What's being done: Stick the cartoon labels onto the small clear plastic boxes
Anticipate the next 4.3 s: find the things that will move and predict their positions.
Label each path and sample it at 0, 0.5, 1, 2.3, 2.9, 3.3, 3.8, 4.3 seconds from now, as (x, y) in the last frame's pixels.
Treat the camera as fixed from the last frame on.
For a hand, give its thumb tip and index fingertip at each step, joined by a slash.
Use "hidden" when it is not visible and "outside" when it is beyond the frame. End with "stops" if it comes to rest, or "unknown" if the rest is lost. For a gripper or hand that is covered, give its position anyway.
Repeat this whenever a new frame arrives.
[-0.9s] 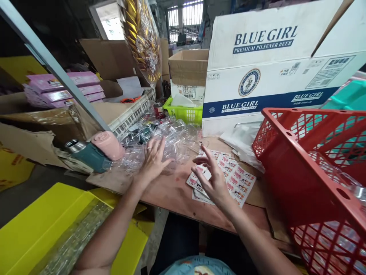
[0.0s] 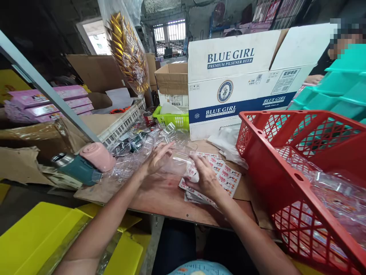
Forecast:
small clear plastic box: (174, 162) (199, 181) (202, 183) (205, 187) (204, 187) (202, 187) (202, 189) (203, 190)
pink cartoon label: (192, 154) (223, 153) (205, 185) (204, 187) stops
left hand: (171, 153)/(175, 143) (197, 178)/(200, 177) (208, 192)/(207, 186) (207, 193)/(207, 186) (200, 184)/(205, 186) (203, 188)/(207, 189) (202, 190)/(207, 197) (200, 190)/(202, 192)
right hand: (187, 177)/(193, 155) (218, 186)/(222, 162) (227, 211)/(214, 191) (216, 206)/(210, 192) (210, 206)/(211, 193) (215, 193)/(211, 194) (213, 192)/(213, 199) (208, 202)/(212, 186)

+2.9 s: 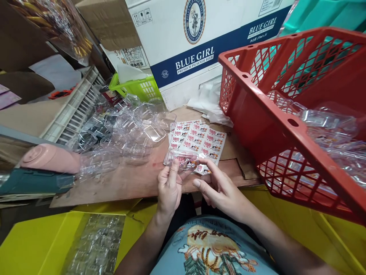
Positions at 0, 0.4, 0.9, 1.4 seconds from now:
left hand: (179, 160)/(186, 160) (183, 164)/(189, 162) (181, 167)/(190, 172) (179, 168)/(183, 168)
right hand: (193, 182)/(194, 165) (197, 166)/(195, 166) (195, 164)/(197, 170) (192, 176)/(194, 157)

